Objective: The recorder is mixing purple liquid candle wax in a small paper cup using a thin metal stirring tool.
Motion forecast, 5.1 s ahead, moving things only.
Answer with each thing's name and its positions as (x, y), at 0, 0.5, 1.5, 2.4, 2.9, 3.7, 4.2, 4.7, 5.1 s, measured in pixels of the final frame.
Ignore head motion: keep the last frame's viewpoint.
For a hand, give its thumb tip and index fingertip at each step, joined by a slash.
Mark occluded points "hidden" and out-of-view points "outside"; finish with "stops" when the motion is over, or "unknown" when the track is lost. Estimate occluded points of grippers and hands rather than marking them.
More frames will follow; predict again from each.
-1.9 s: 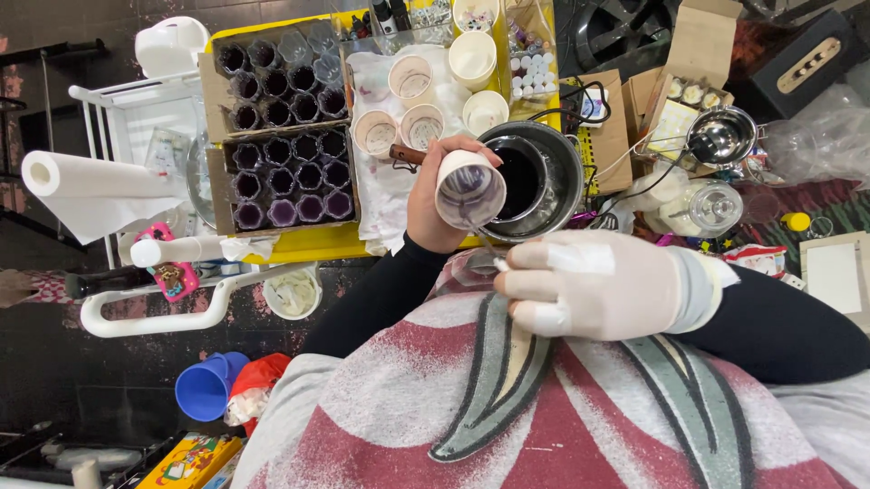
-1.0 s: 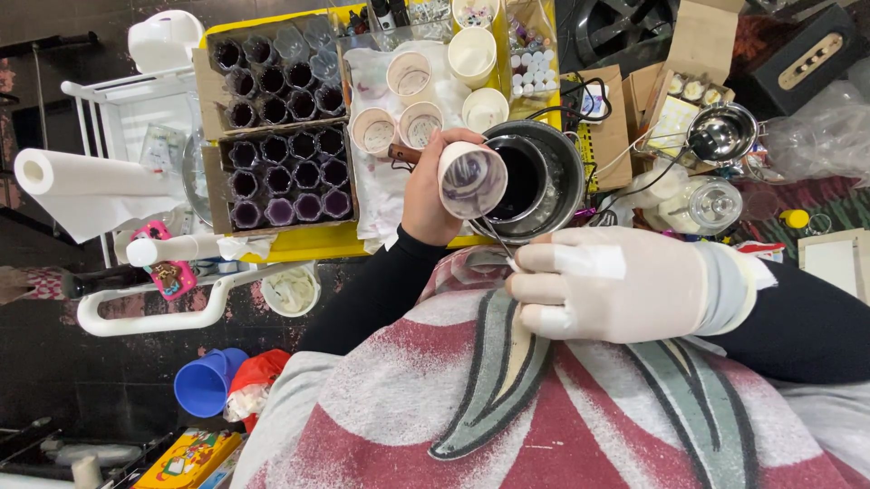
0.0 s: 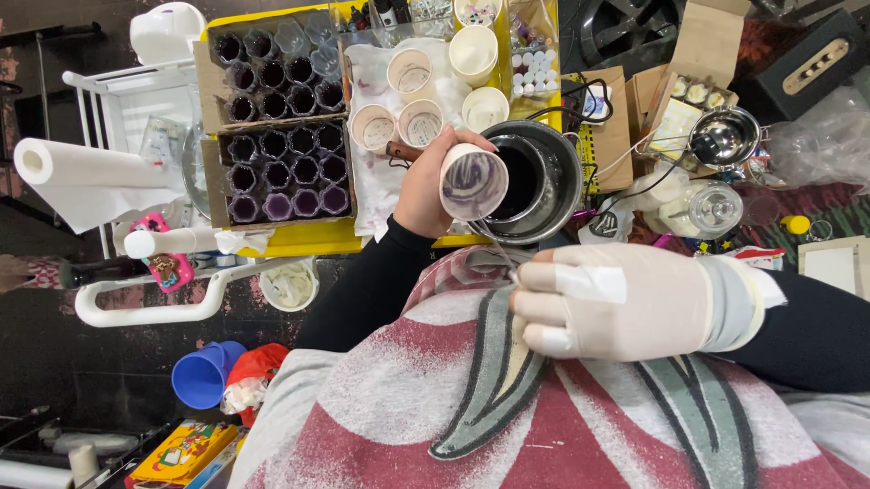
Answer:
white paper cup with purple wax residue: (473, 182) (473, 185) (473, 190) (478, 184) (474, 173) (482, 174) (484, 173) (476, 177) (486, 169)
thin metal spatula with white-wrapped handle: (507, 258) (520, 237) (502, 223) (545, 183) (582, 183) (564, 198) (572, 199) (574, 191) (568, 198)
left hand: (447, 125)/(485, 148) (452, 130)/(486, 153) (441, 135)/(484, 151) (437, 138)/(477, 146) (425, 142)/(469, 120) (414, 162)/(469, 134) (434, 157)/(466, 118) (421, 173)/(464, 141) (445, 154)/(475, 128)
right hand: (564, 343)/(543, 326) (573, 298)/(553, 286) (553, 255)/(517, 257) (595, 157)/(579, 163) (657, 185)/(631, 187) (607, 237)/(602, 235) (616, 247)/(613, 239) (663, 209)/(625, 212) (605, 234)/(610, 242)

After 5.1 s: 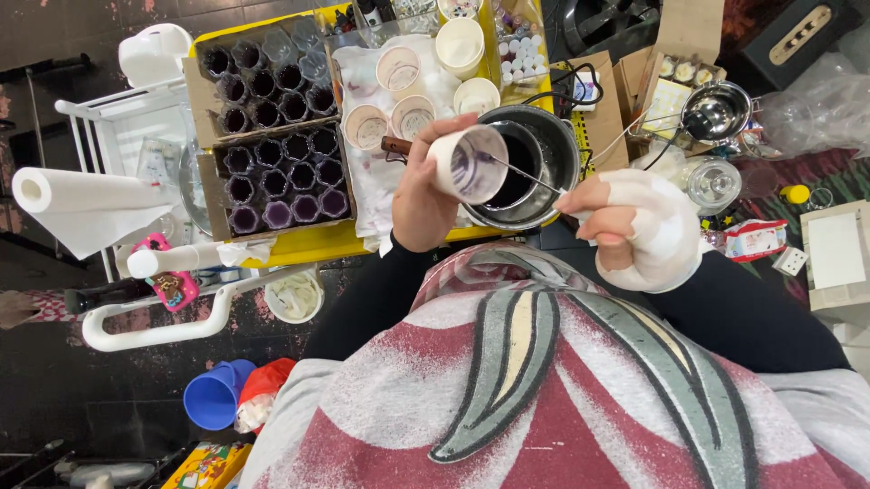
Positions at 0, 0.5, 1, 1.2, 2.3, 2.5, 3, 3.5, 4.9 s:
white paper cup with purple wax residue: (469, 164) (468, 175) (457, 184) (460, 184) (456, 178) (458, 178) (467, 176) (476, 178) (481, 189)
thin metal spatula with white-wrapped handle: (548, 187) (525, 208) (536, 195) (527, 215) (543, 191) (538, 196) (549, 165) (551, 170) (539, 199)
left hand: (427, 153)/(455, 125) (425, 151)/(456, 126) (408, 184)/(448, 147) (413, 186)/(450, 146) (412, 201)/(443, 146) (412, 195)/(444, 141) (415, 147)/(462, 142) (434, 152)/(470, 151) (456, 154)/(483, 162)
right hand: (587, 220)/(593, 228) (563, 238)/(562, 239) (588, 220)/(583, 224) (589, 243)/(578, 239) (585, 233)/(594, 225) (571, 229)/(579, 226) (595, 195)/(596, 195) (600, 197)/(599, 204) (579, 228)/(585, 228)

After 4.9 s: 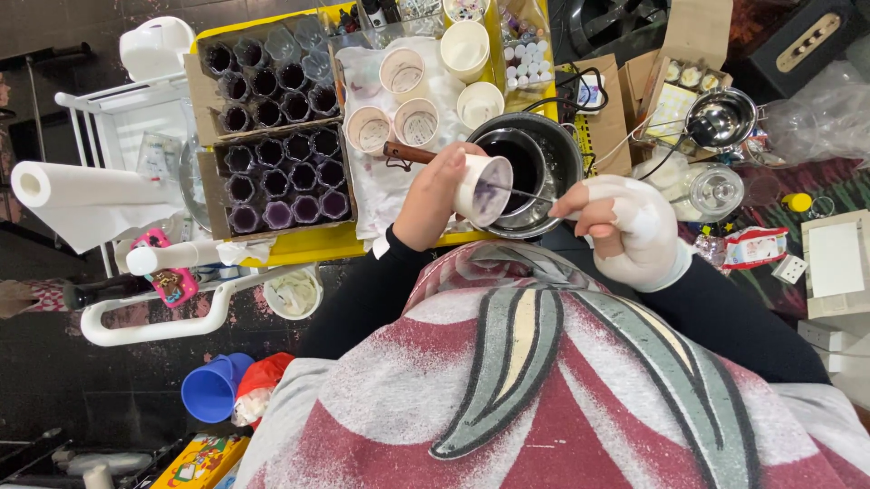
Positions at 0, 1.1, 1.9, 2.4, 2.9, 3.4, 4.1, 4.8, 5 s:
white paper cup with purple wax residue: (483, 189) (467, 178) (463, 185) (465, 186) (459, 181) (470, 191) (447, 180) (427, 190) (426, 190)
thin metal spatula with white-wrapped handle: (541, 198) (553, 195) (550, 204) (566, 180) (576, 190) (560, 220) (599, 178) (539, 162) (537, 162)
left hand: (458, 153)/(485, 162) (436, 164)/(462, 145) (435, 192)/(456, 149) (434, 197)/(455, 149) (437, 204)/(441, 152) (447, 199)/(456, 169) (404, 177)/(421, 158) (370, 179)/(399, 160) (371, 179)/(400, 160)
right hand: (581, 228)/(587, 228) (650, 213)/(617, 210) (623, 231)/(607, 227) (648, 218)/(619, 207) (684, 174)/(644, 189) (653, 224)/(617, 224) (720, 172)/(676, 182) (562, 134)/(551, 149) (563, 131)/(552, 146)

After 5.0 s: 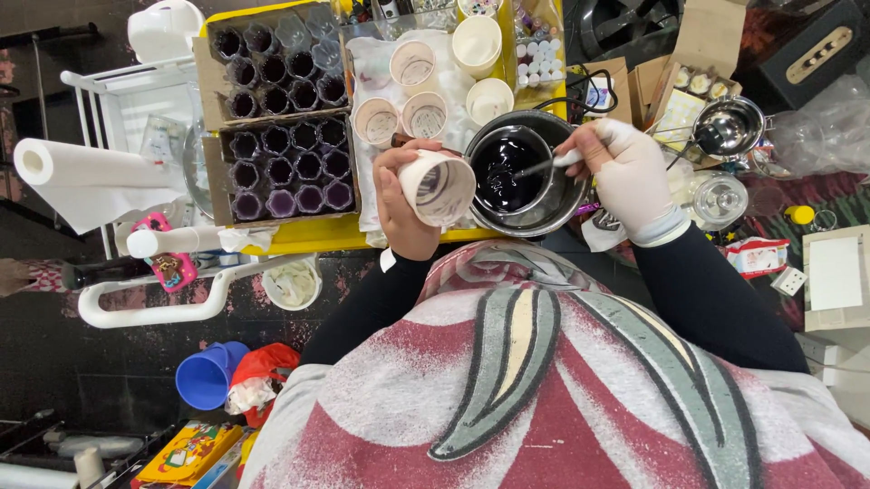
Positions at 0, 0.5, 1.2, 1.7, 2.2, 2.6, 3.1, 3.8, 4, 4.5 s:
thin metal spatula with white-wrapped handle: (551, 163) (547, 167) (560, 150) (549, 153) (541, 162) (549, 163) (569, 148) (553, 155) (558, 162) (581, 174)
right hand: (578, 133)/(566, 148) (572, 136)/(558, 153) (600, 132)/(586, 142) (584, 154)/(572, 158) (571, 181)/(561, 178) (580, 178)/(570, 174) (609, 127)/(602, 122) (586, 154)/(588, 148) (599, 171)/(601, 164) (631, 171)/(634, 163)

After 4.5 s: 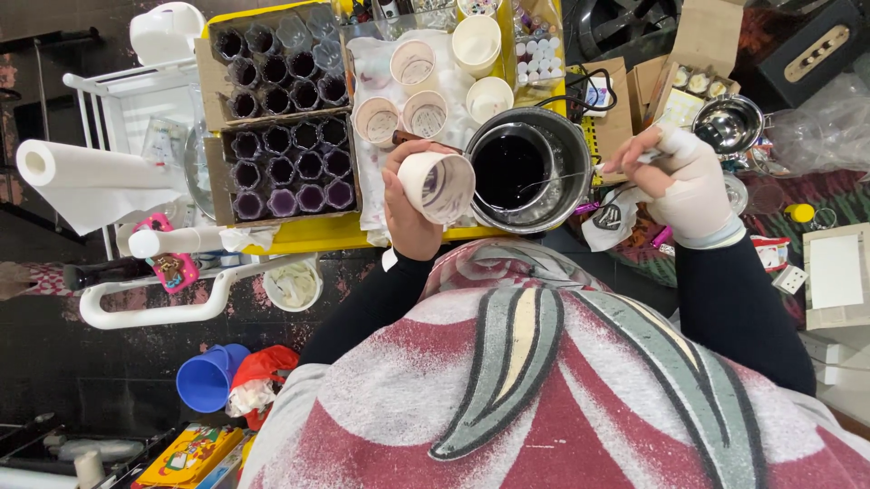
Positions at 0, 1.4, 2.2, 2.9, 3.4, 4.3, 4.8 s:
white paper cup with purple wax residue: (438, 186) (457, 155) (471, 165) (466, 169) (457, 169) (472, 173) (476, 171)
thin metal spatula with white-wrapped handle: (582, 173) (619, 146) (567, 180) (549, 184) (539, 211) (563, 178) (564, 204)
left hand: (381, 174)/(424, 147) (416, 142)/(440, 118) (424, 142)/(463, 123) (424, 153)/(453, 133) (412, 159)/(442, 136) (426, 154)/(462, 136) (428, 156)/(462, 136)
right hand: (631, 170)/(635, 162) (658, 143)/(689, 140) (603, 211)/(608, 213) (588, 213)/(584, 217) (591, 233)/(591, 237) (610, 205)/(610, 213) (611, 223)/(608, 235)

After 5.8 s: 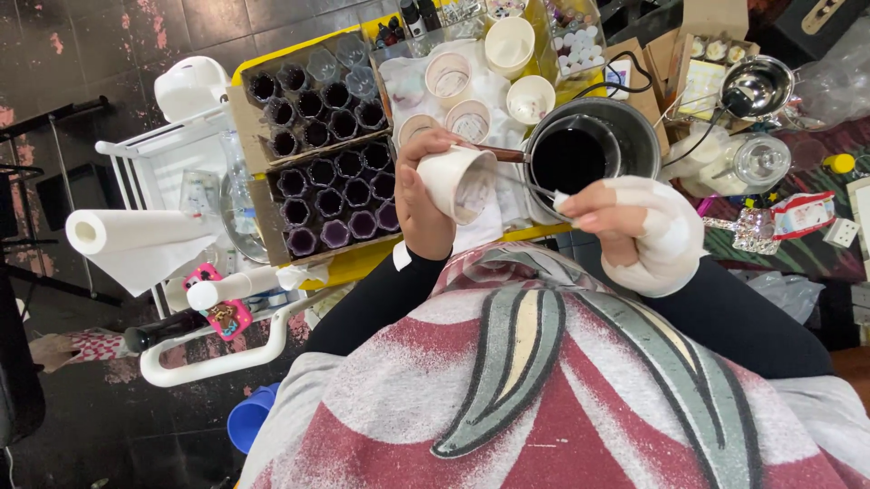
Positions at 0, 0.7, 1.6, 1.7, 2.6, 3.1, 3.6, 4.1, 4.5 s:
white paper cup with purple wax residue: (458, 183) (454, 178) (445, 169) (447, 172) (446, 183) (445, 178) (459, 159) (464, 194) (456, 194)
thin metal spatula with white-wrapped handle: (544, 192) (553, 208) (560, 209) (561, 194) (541, 220) (540, 203) (548, 163) (519, 186) (518, 183)
left hand: (405, 170)/(444, 149) (404, 184)/(440, 148) (394, 183)/(425, 142) (396, 185)/(427, 146) (385, 192)/(428, 152) (385, 185)/(424, 147) (412, 143)/(435, 121) (415, 143)/(477, 160) (412, 146)/(464, 156)
right hand: (592, 210)/(592, 216) (616, 224)/(614, 231) (618, 228)/(620, 224) (627, 214)/(623, 214) (601, 232)/(594, 228) (601, 218)/(593, 219) (644, 201)/(611, 189) (586, 198)/(565, 207) (573, 164)/(568, 162)

